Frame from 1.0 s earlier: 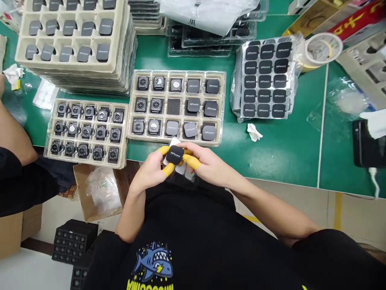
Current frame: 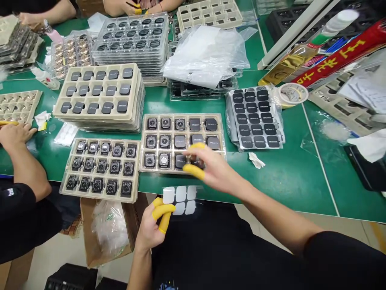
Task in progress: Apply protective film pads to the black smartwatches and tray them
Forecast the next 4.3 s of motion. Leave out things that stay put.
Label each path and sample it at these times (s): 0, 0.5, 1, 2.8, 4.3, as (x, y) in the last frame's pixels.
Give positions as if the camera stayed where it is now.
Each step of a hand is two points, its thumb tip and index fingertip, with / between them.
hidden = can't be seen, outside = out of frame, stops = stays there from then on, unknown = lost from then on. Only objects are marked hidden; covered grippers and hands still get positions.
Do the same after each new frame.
clear backing sheet with black film pads: (181, 201) (185, 207) (178, 241) (166, 194) (169, 195)
left hand: (168, 214)/(175, 209) (172, 215)/(167, 193) (166, 243)/(164, 232) unknown
right hand: (183, 168)/(181, 155) (202, 209)/(200, 207) (200, 244)/(192, 205) (183, 200)/(177, 183) (179, 129)/(179, 118)

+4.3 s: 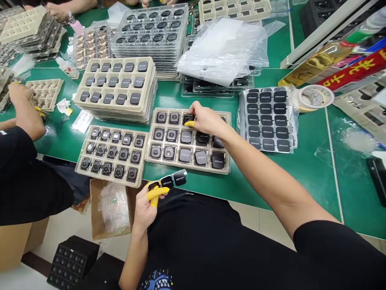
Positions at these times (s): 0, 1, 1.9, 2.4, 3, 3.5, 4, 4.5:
black smartwatch: (189, 119) (182, 194) (189, 194) (202, 190) (198, 188) (199, 187) (195, 190) (192, 190)
clear backing sheet with black film pads: (170, 183) (186, 180) (198, 179) (211, 188) (206, 180) (205, 177) (205, 180) (204, 180)
small white wiping cloth: (263, 161) (263, 161) (263, 161) (263, 161) (265, 157) (201, 192) (196, 198) (193, 197)
left hand: (159, 191)/(166, 196) (192, 209)/(184, 182) (196, 209)/(184, 183) (200, 202)/(193, 181) (197, 204)/(187, 178) (203, 210)/(196, 179) (198, 210)/(194, 180) (196, 210)/(192, 181)
right hand: (186, 123)/(188, 112) (188, 192)/(189, 187) (223, 180)/(227, 185) (377, 117)/outside (265, 159)/(266, 157) (213, 200)/(199, 196) (206, 203)/(189, 200) (203, 203)/(186, 202)

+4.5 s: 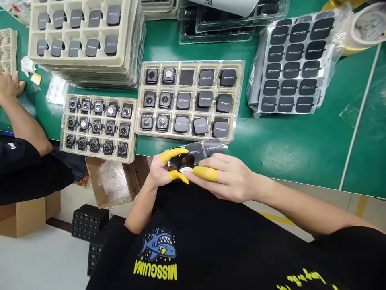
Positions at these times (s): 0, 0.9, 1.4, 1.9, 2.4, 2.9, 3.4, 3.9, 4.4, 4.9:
black smartwatch: (186, 163) (181, 162) (177, 162) (174, 165) (176, 165) (174, 166) (173, 167) (169, 164) (171, 164) (164, 165)
clear backing sheet with black film pads: (200, 151) (192, 148) (190, 148) (191, 150) (191, 151) (190, 151) (188, 155) (182, 152) (182, 150) (178, 151)
small white wiping cloth: (186, 171) (187, 158) (186, 155) (189, 154) (179, 173) (188, 167) (175, 175) (183, 154) (172, 161) (274, 126)
black protective film pad: (213, 147) hidden hidden (206, 143) (205, 147) (205, 146) (202, 152) (199, 148) (197, 145) (191, 146)
left hand: (190, 183)/(186, 153) (185, 185)/(182, 151) (182, 185)/(178, 151) (177, 185)/(173, 152) (179, 188)/(175, 153) (178, 186)/(173, 153) (175, 193)/(172, 156) (174, 184)/(168, 152) (178, 187)/(170, 152) (162, 188)/(159, 153)
right hand: (198, 176)/(178, 176) (197, 166)/(184, 163) (197, 164)/(181, 162) (202, 160)/(183, 159) (192, 179)/(178, 181) (204, 169)/(187, 169) (187, 180)/(174, 184) (196, 160)/(181, 158) (185, 168)/(171, 167) (272, 133)/(270, 127)

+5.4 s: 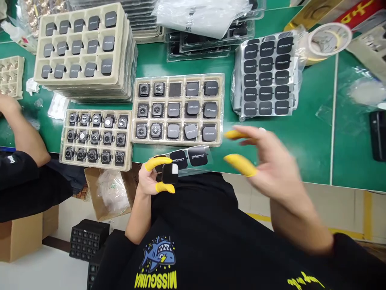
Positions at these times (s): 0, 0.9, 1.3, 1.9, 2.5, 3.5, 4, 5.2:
clear backing sheet with black film pads: (184, 160) (188, 174) (190, 178) (189, 164) (187, 162) (186, 162) (186, 162) (184, 166)
black protective film pad: (198, 156) (196, 159) (196, 164) (172, 163) (164, 172) (165, 172) (165, 171) (168, 173)
left hand: (169, 199)/(166, 162) (172, 197)/(167, 163) (175, 195)/(170, 164) (177, 190)/(168, 157) (175, 192)/(170, 159) (175, 191)/(167, 159) (175, 190)/(167, 159) (179, 193)/(171, 164)
right hand: (229, 154)/(233, 129) (196, 158)/(189, 155) (198, 159)/(195, 161) (193, 170)/(199, 172) (173, 167)/(176, 169) (174, 168)/(175, 170) (174, 167)/(176, 170) (169, 169)/(172, 167)

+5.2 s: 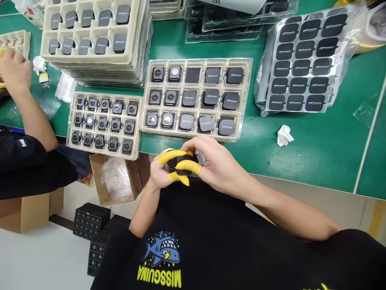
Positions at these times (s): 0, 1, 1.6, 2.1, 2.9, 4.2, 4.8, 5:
black smartwatch: (184, 164) (191, 75) stops
black smartwatch: (168, 120) (168, 120) (166, 119) (167, 148) (174, 175) (185, 157) (180, 157) (185, 157)
clear backing sheet with black film pads: (196, 158) (169, 158) (162, 157) (152, 157) (175, 155) (187, 143) (181, 144) (186, 144)
small white wiping cloth: (285, 135) (285, 135) (285, 135) (285, 135) (285, 135) (285, 135) (285, 135) (285, 126)
black protective film pad: (185, 163) hidden (191, 72) stops
left hand: (189, 186)/(181, 155) (157, 170)/(156, 158) (154, 167)/(158, 165) (152, 167)/(156, 160) (184, 184)/(175, 156) (183, 166)/(171, 146) (178, 165)/(164, 146) (184, 165)/(171, 146)
right hand: (180, 160)/(184, 158) (192, 67)/(186, 70) (165, 124)/(165, 119) (162, 149)/(159, 141) (174, 167)/(172, 166) outside (344, 103)/(343, 102) (284, 132)/(281, 129)

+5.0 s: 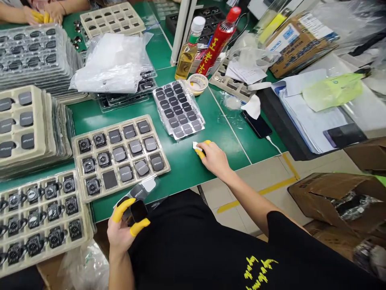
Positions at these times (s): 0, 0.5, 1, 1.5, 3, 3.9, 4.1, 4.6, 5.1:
black smartwatch: (139, 212) (138, 217) (137, 224) (135, 221) (130, 225) (132, 224) (133, 224) (130, 226) (133, 228)
clear backing sheet with black film pads: (139, 193) (143, 197) (142, 204) (140, 202) (137, 201) (138, 201) (141, 204) stops
small white wiping cloth: (197, 147) (144, 215) (142, 218) (141, 222) (133, 214) (134, 215) (138, 230) (141, 200) (132, 237)
left hand: (143, 219)/(127, 202) (152, 237)/(137, 204) (149, 245)/(137, 208) (147, 245)/(135, 207) (141, 249)/(128, 209) (141, 246)/(131, 208) (141, 250)/(133, 208) (141, 250)/(129, 210) (144, 250)/(131, 212)
right hand: (198, 150)/(197, 148) (152, 223)/(143, 228) (149, 224)/(137, 233) (146, 225)/(138, 229) (143, 216)/(130, 223) (143, 220)/(132, 228) (145, 232)/(136, 242) (152, 206)/(132, 217) (138, 240)/(131, 240)

